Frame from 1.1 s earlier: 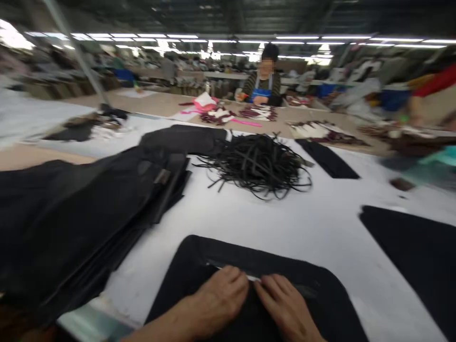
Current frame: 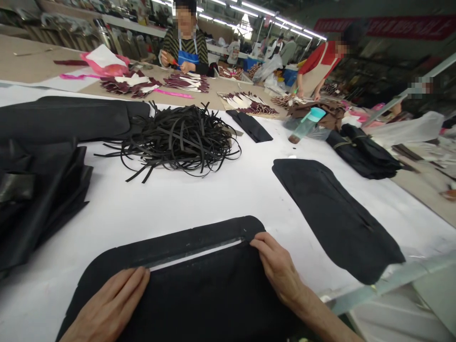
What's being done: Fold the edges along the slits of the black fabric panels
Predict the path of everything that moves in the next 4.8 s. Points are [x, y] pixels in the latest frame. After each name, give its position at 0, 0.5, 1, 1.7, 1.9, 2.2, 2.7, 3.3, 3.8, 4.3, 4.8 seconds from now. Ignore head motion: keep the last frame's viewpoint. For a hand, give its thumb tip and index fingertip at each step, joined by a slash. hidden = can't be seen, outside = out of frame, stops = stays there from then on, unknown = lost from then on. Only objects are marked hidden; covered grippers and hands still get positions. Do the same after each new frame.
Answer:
black fabric panel with slit: [199, 296] [193, 296] [195, 298] [206, 290] [203, 293] [201, 292] [206, 287] [207, 284] [199, 287] [199, 289] [202, 285]
left hand: [129, 298]/[152, 278] [207, 281]/[218, 265] [201, 288]/[209, 264] [116, 319]/[141, 284] [108, 316]/[135, 286] [101, 285]/[123, 275] [117, 274]/[139, 267] [134, 265]/[140, 274] [134, 263]/[144, 257] [136, 258]/[142, 263] [132, 263]/[143, 254]
right hand: [261, 247]/[249, 245] [240, 257]/[230, 251] [251, 264]/[235, 250] [252, 262]/[235, 248] [253, 261]/[236, 248] [223, 260]/[223, 261] [158, 268]/[150, 271] [157, 256]/[153, 264] [179, 251]/[176, 258] [199, 242]/[198, 251] [197, 240]/[199, 250]

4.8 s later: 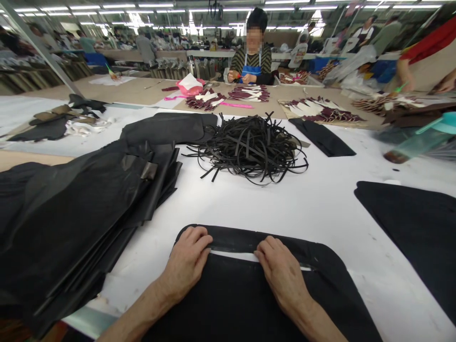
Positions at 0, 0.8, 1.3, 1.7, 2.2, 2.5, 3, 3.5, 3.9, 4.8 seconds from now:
left hand: [207, 247]/[214, 243] [211, 242]/[215, 248] [208, 240]/[212, 244] [223, 257]/[248, 251] [202, 254]/[219, 245] [195, 252]/[211, 245] [227, 266]/[245, 253] [234, 270]/[246, 253] [241, 270]/[259, 254] [249, 263]/[279, 257]
right hand: [259, 248]/[259, 259] [261, 249]/[259, 257] [261, 247]/[260, 255] [262, 246]/[259, 251] [262, 248]/[260, 253] [261, 249]/[258, 254] [276, 257]/[270, 253] [294, 255]/[294, 262] [295, 253]/[292, 258] [305, 257]/[308, 257]

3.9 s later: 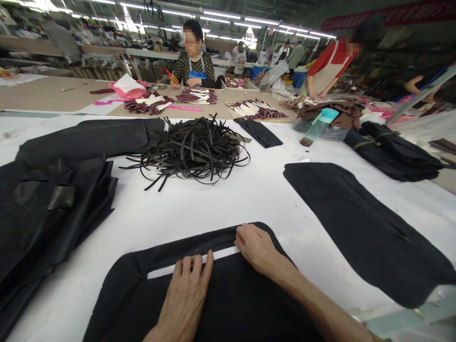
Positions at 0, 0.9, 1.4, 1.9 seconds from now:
black fabric panel with slit: [207, 296] [241, 289] [216, 318] hidden
left hand: [193, 276]/[210, 252] [199, 265]/[229, 247] [128, 298]/[159, 270] [271, 320]/[268, 275]
right hand: [241, 238]/[240, 244] [250, 239]/[252, 238] [258, 230]/[260, 236] [246, 234]/[248, 227]

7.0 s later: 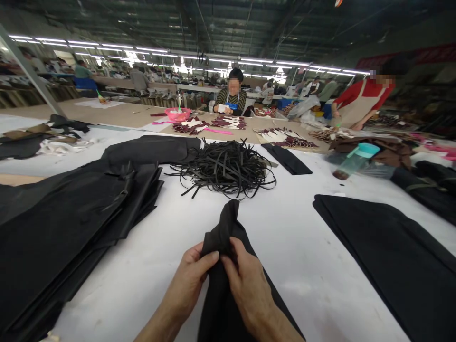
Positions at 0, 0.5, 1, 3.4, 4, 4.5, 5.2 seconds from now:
black fabric panel with slit: [228, 280] [225, 284] [232, 293] [230, 340] [222, 323] [223, 322] [215, 309]
left hand: [220, 250]/[223, 238] [181, 241]/[182, 236] [169, 237]/[170, 238] unknown
right hand: [222, 256]/[224, 242] [271, 230]/[273, 248] [297, 241]/[303, 259] [291, 292]/[285, 283] [252, 257]/[251, 262] [246, 261]/[251, 271] [243, 241]/[249, 250]

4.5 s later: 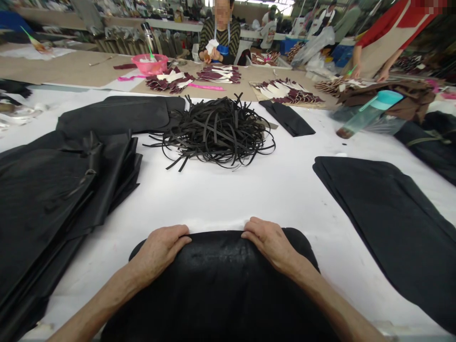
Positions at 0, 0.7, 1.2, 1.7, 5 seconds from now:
black fabric panel with slit: [221, 290] [211, 277] [222, 276] [230, 277] [200, 262]
left hand: [189, 237]/[187, 245] [188, 219]/[186, 228] [187, 218]/[185, 225] [158, 239]/[155, 234] [165, 226]/[173, 227]
right hand: [243, 231]/[248, 239] [240, 212]/[246, 219] [259, 218]/[261, 224] [288, 232]/[286, 230] unknown

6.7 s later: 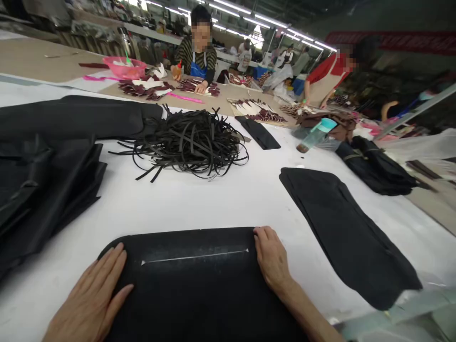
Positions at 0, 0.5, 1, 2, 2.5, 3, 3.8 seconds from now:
black fabric panel with slit: [199, 290] [189, 273] [194, 295] stops
thin black strip: hidden hidden hidden [211, 256] [204, 265] [198, 274] [192, 267]
left hand: [130, 290]/[126, 253] [105, 287]/[100, 259] [142, 245]/[148, 233] [186, 253]/[189, 261] unknown
right hand: [258, 238]/[251, 234] [260, 234]/[254, 228] [218, 185]/[207, 181] [237, 260]/[242, 272] unknown

